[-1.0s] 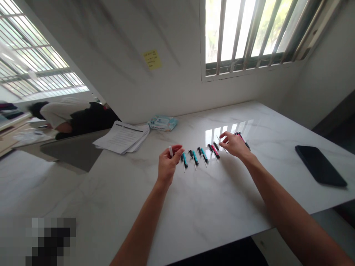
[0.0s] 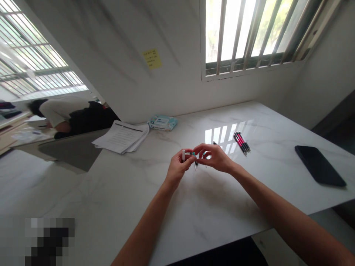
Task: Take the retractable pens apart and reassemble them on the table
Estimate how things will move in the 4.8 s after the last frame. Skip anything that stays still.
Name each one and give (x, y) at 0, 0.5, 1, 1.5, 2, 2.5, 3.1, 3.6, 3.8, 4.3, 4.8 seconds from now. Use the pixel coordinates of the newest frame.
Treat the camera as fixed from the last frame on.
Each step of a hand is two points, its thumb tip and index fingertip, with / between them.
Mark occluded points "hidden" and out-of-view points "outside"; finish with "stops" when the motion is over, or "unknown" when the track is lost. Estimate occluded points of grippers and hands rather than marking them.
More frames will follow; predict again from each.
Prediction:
white pen barrel with black grip: (184, 155) (181, 156) hidden hidden hidden (184, 160) (193, 156) (198, 148) (200, 151) (216, 138) (224, 147)
left hand: (197, 157)/(194, 153) (194, 154)/(191, 152) (188, 150)/(190, 149) (188, 153)/(189, 149) (185, 150)/(184, 146) (186, 150)/(180, 150) (186, 150)/(183, 151) (198, 157)/(194, 156) (204, 160)/(199, 158) (205, 168)/(206, 169) (209, 171)/(211, 173)
right hand: (197, 162)/(193, 154) (195, 161)/(192, 159) (200, 152)/(199, 147) (221, 142)/(219, 138) (224, 141)/(221, 137) (220, 142)/(216, 139) (192, 162)/(189, 153) (199, 145)/(196, 144) (200, 146)/(196, 146) (216, 139)/(217, 138) (226, 146)/(224, 146)

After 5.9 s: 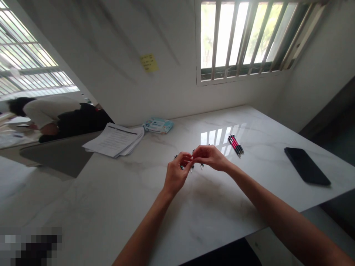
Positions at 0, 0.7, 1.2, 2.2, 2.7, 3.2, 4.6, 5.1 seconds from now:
right hand: (194, 162)/(193, 158) (216, 151)/(213, 150) (213, 148)/(211, 148) (216, 150)/(211, 150) (216, 145)/(212, 145) (219, 151)/(212, 151) (207, 152)/(201, 154) (205, 153)/(201, 153)

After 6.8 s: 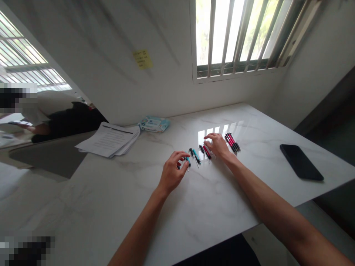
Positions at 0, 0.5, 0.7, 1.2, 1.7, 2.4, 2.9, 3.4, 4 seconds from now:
right hand: (206, 141)/(204, 139) (208, 142)/(204, 142) (209, 142)/(205, 141) (209, 142)/(206, 143) (212, 143)/(211, 145) (214, 148)/(213, 150) (211, 149)/(210, 150) (212, 151)/(210, 151) (214, 150)/(213, 151)

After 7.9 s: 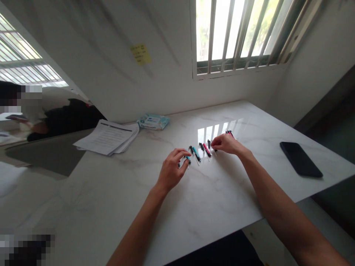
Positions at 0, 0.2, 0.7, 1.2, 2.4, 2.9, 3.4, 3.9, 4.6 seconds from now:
right hand: (213, 147)/(211, 147) (213, 149)/(211, 150) (210, 145)/(210, 145) (211, 139)/(210, 146) (211, 140)/(215, 140) (211, 145)/(213, 141) (212, 144)/(212, 144) (212, 144)/(215, 146) (210, 150)/(209, 149)

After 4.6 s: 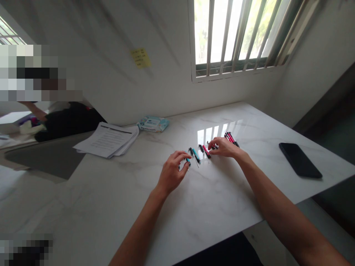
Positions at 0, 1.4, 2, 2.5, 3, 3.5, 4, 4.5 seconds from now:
right hand: (210, 152)/(209, 151) (214, 150)/(215, 149) (214, 152)/(212, 152) (215, 145)/(215, 147) (210, 148)/(208, 148) (210, 148)/(209, 149) (219, 141)/(217, 140) (216, 147)/(215, 146)

